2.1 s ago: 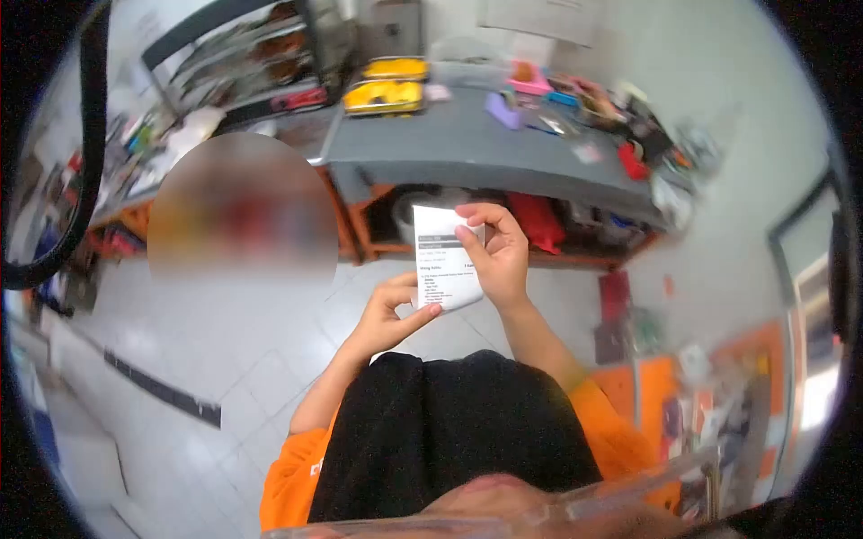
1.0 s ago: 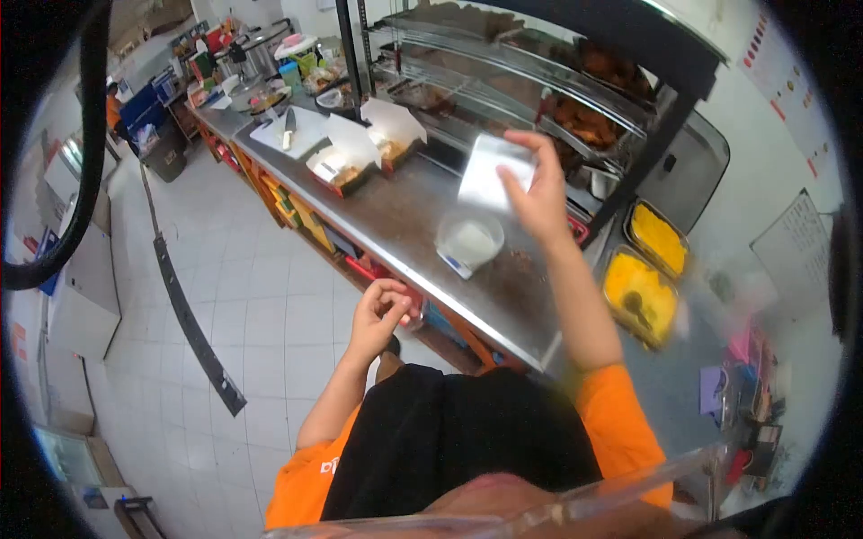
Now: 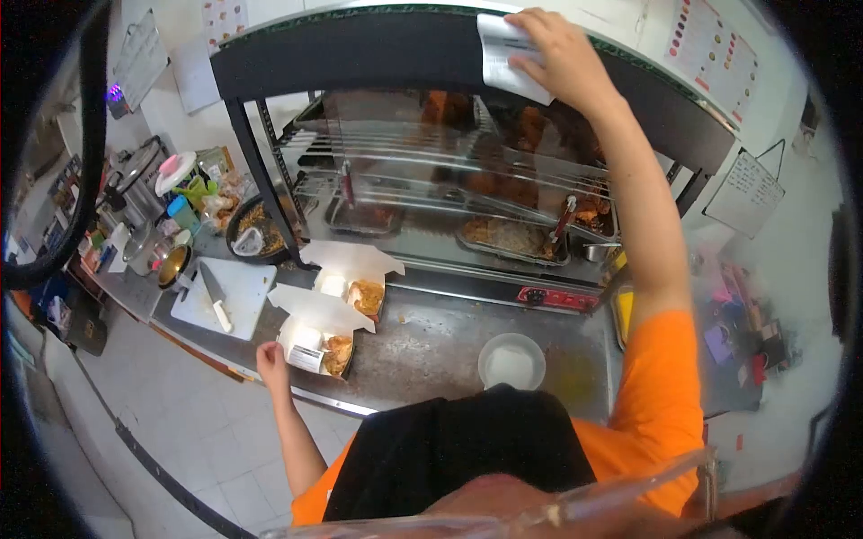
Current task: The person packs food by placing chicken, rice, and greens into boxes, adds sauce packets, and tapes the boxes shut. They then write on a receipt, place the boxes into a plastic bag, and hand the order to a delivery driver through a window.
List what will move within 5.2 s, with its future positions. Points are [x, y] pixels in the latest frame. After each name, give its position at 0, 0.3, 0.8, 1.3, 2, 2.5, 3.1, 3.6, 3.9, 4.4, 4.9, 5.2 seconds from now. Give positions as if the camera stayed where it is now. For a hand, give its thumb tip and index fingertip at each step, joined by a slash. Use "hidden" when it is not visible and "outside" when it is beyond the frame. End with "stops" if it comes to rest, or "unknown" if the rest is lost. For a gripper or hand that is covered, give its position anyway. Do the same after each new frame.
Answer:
white printed receipt: [512, 59] [546, 51] [590, 54] hidden hidden hidden hidden hidden hidden hidden hidden hidden
white printed order receipt: [306, 357] [306, 357] [316, 363] [432, 378] [666, 385] [675, 385] [643, 332] [643, 320] [671, 317] [697, 307] [702, 311] [711, 317]
red meal box with chicken, rice and greens: [318, 348] [318, 348] [321, 354] [429, 375] [646, 382] stops
red meal box with chicken and rice: [349, 292] [349, 292] [353, 291] [537, 337] [684, 372] stops
left hand: [278, 347]/[274, 344] [280, 340]/[272, 340] [287, 375]/[284, 377] [371, 358]/[371, 356] [636, 392]/[627, 388] [665, 396]/[662, 388] [629, 330]/[628, 329] [627, 317]/[631, 317] [657, 315]/[656, 313] [687, 308]/[679, 305] [692, 312]/[682, 309] [701, 319]/[693, 311]
right hand: [514, 52]/[509, 18] [503, 54]/[525, 43] [374, 298]/[381, 315] [584, 341]/[580, 347] [680, 383]/[678, 380] [675, 383]/[672, 379] [642, 338]/[645, 331] [650, 318]/[653, 313] [683, 266]/[682, 264] [668, 263]/[665, 259] [669, 260]/[669, 257] [687, 258]/[687, 253]

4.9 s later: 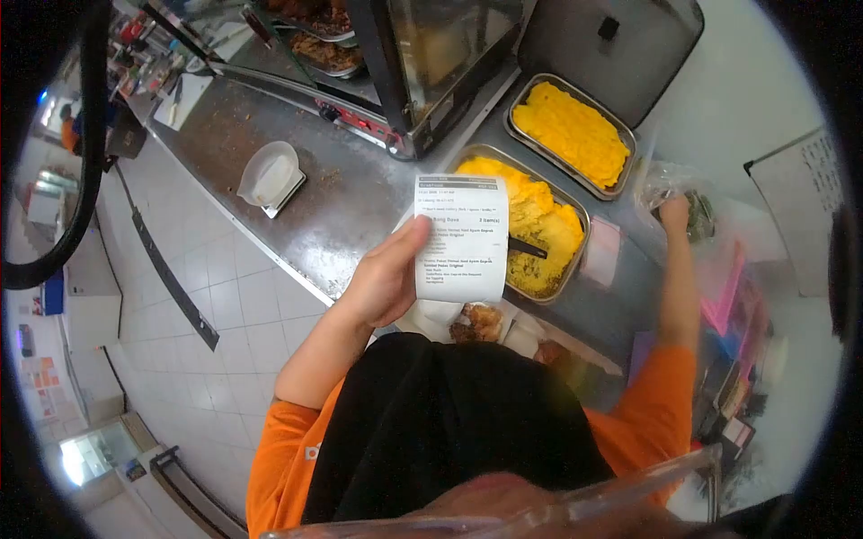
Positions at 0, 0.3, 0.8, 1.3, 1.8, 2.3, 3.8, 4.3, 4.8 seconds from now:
white printed order receipt: [461, 239] [447, 268] [393, 324] [353, 272] [360, 255] [506, 341] [671, 354] [659, 351] [654, 374]
red meal box with chicken, rice and greens: [461, 323] [461, 323] [461, 323] [461, 323] [461, 323] [541, 363] [586, 375] stops
red meal box with chicken and rice: [545, 350] [545, 350] [545, 350] [545, 350] [528, 363] [588, 392] [616, 413] stops
small clear packet of greens: hidden [673, 211] [623, 263] [596, 370] [540, 369] stops
left hand: [422, 219]/[454, 210] [409, 245]/[451, 226] [364, 291]/[412, 263] [321, 252]/[347, 237] [343, 247]/[355, 242] [499, 332]/[504, 331] [658, 336]/[655, 323] [648, 338]/[641, 318] [637, 367]/[638, 343]
right hand: [659, 197]/[664, 195] [682, 208]/[688, 203] [613, 317]/[638, 300] [591, 404]/[597, 395] [546, 374]/[563, 371] [607, 430]/[614, 426] [712, 271]/[727, 263] [737, 267]/[737, 267] [764, 304]/[761, 303]

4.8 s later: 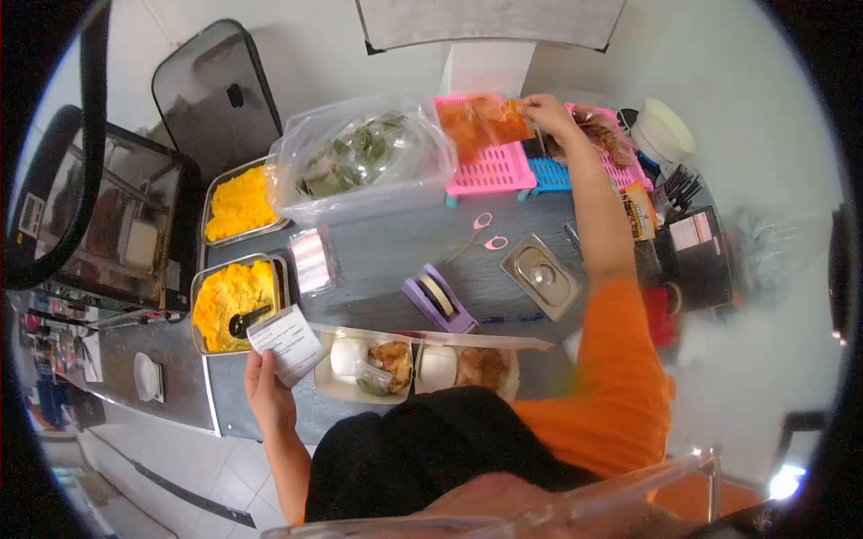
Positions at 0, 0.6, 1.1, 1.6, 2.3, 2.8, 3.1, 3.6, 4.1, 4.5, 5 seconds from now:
white printed order receipt: [286, 345] [293, 338] [291, 351] [278, 372] [281, 379] [284, 327] [286, 316] [266, 397] [244, 447] [269, 445] [379, 430]
red meal box with chicken, rice and greens: [365, 367] [365, 367] [365, 367] [365, 367] [365, 367] [365, 367] [365, 367] [365, 367] [365, 367] [365, 367] [325, 372]
red meal box with chicken and rice: [467, 369] [467, 369] [467, 369] [467, 369] [467, 369] [467, 369] [467, 369] [467, 369] [467, 369] [459, 374] [405, 367]
orange sauce packet: hidden hidden [466, 143] [479, 186] [473, 381] stops
orange sauce packet: hidden hidden hidden [472, 139] [472, 139] [477, 125] [485, 125] [458, 284] [366, 391] [353, 387] [353, 387]
left hand: [265, 352]/[268, 331] [273, 343]/[275, 329] [269, 354]/[271, 339] [258, 381]/[261, 363] [256, 386]/[261, 368] [280, 300]/[279, 285] [271, 281]/[268, 265] [247, 409]/[236, 390] [222, 454]/[222, 434] [250, 447]/[255, 431] [360, 434]/[361, 417]
right hand: [518, 108]/[517, 111] [463, 136]/[455, 130] [477, 131]/[475, 128] [504, 171]/[505, 164] [488, 177]/[486, 158] [486, 133]/[485, 128] [490, 125]/[488, 122] [474, 263]/[480, 254] [374, 377]/[379, 368] [476, 389]/[486, 378] [462, 396]/[459, 376]

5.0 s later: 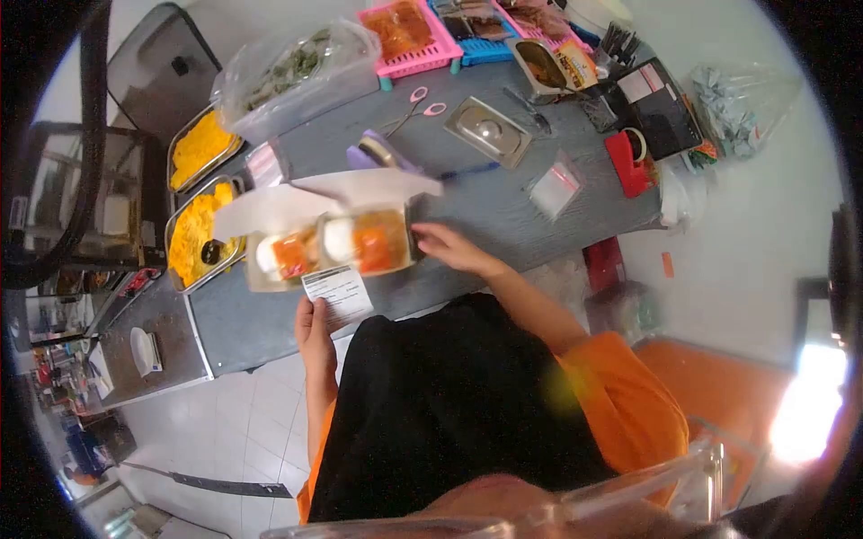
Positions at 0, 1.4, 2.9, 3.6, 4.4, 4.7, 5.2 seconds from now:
white printed order receipt: [338, 295] [473, 217] stops
blue pen: [468, 170] [508, 224] [498, 240] [511, 207] [515, 223] [514, 225] [527, 224]
left hand: [319, 302]/[318, 285] [481, 242]/[454, 204] [471, 245]/[454, 203] [482, 244]/[453, 204] stops
right hand: [422, 249]/[416, 231] [484, 220]/[484, 218] [477, 240]/[480, 237] [495, 202]/[492, 194] [491, 229]/[489, 220] [490, 228]/[488, 224] [504, 221]/[501, 218]

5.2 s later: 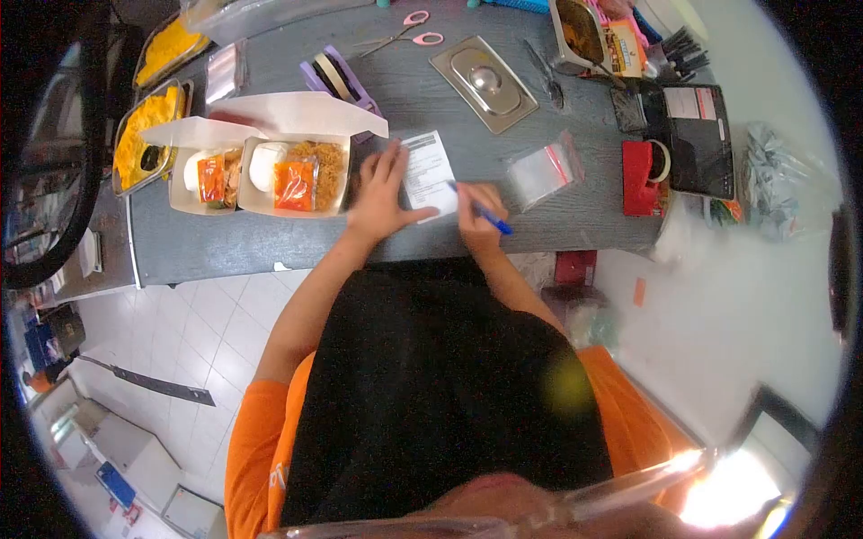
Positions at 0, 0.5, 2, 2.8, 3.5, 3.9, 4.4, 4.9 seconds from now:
white printed order receipt: [429, 175] [428, 174] [450, 169] stops
red meal box with chicken and rice: [294, 175] [294, 175] [328, 200] [340, 217] [327, 234] [332, 212] [308, 206] [294, 200]
orange sauce packet: [294, 185] [294, 185] [323, 213] [342, 240] hidden hidden hidden hidden
blue pen: [483, 210] [466, 215] [450, 191] stops
left hand: [428, 212]/[406, 151] [425, 213]/[405, 151] [244, 222]/[241, 218] [283, 214]/[287, 197] [302, 278]/[286, 216] [310, 256]/[311, 203] [333, 270]/[287, 218] [316, 232]/[280, 210]
right hand: [462, 193]/[460, 188] [443, 202]/[443, 192] [384, 223]/[403, 193] [395, 218]/[408, 195] [380, 267]/[381, 192] [377, 245]/[354, 204] [355, 104]/[367, 83] [380, 133]/[372, 119]

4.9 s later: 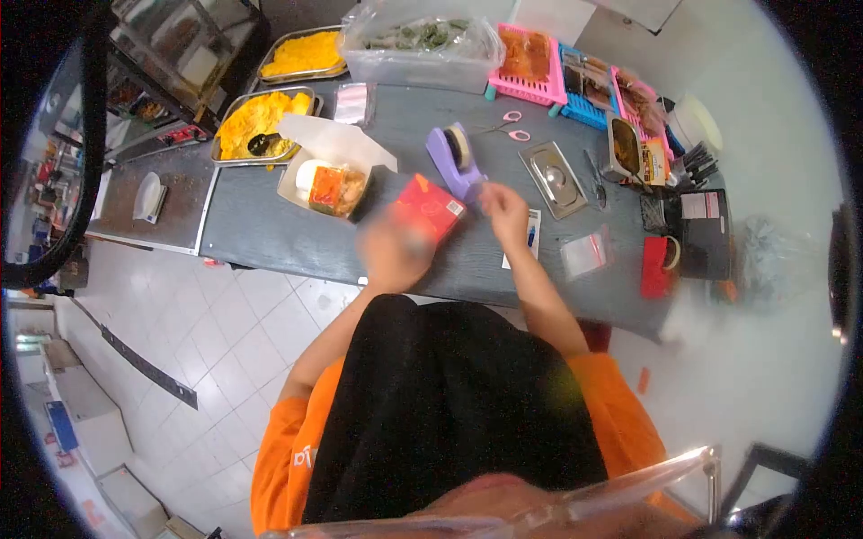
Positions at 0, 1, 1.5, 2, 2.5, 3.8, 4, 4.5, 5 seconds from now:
red meal box with chicken, rice and greens: [325, 186] [317, 185] [336, 203] [332, 210] [339, 223] [345, 218] [346, 216] [350, 205] [430, 228]
red meal box with chicken and rice: [415, 224] [424, 247] stops
orange sauce packet: [326, 185] [323, 185] [350, 220] [348, 223] [347, 226] hidden hidden hidden hidden
left hand: [423, 254]/[403, 228] [281, 154]/[254, 123] [292, 215]/[291, 199] [277, 221]/[278, 205] [289, 231]/[290, 215] [331, 261]/[321, 221] [343, 260]/[324, 222] [363, 220]/[330, 198] [443, 267]/[421, 223]
right hand: [488, 197]/[484, 185] [352, 174]/[346, 150] [369, 209]/[372, 180] [382, 198]/[368, 178] [372, 207]/[364, 181] [385, 193]/[388, 162] [478, 167]/[485, 165] [494, 167]/[507, 152] [515, 206]/[539, 184]

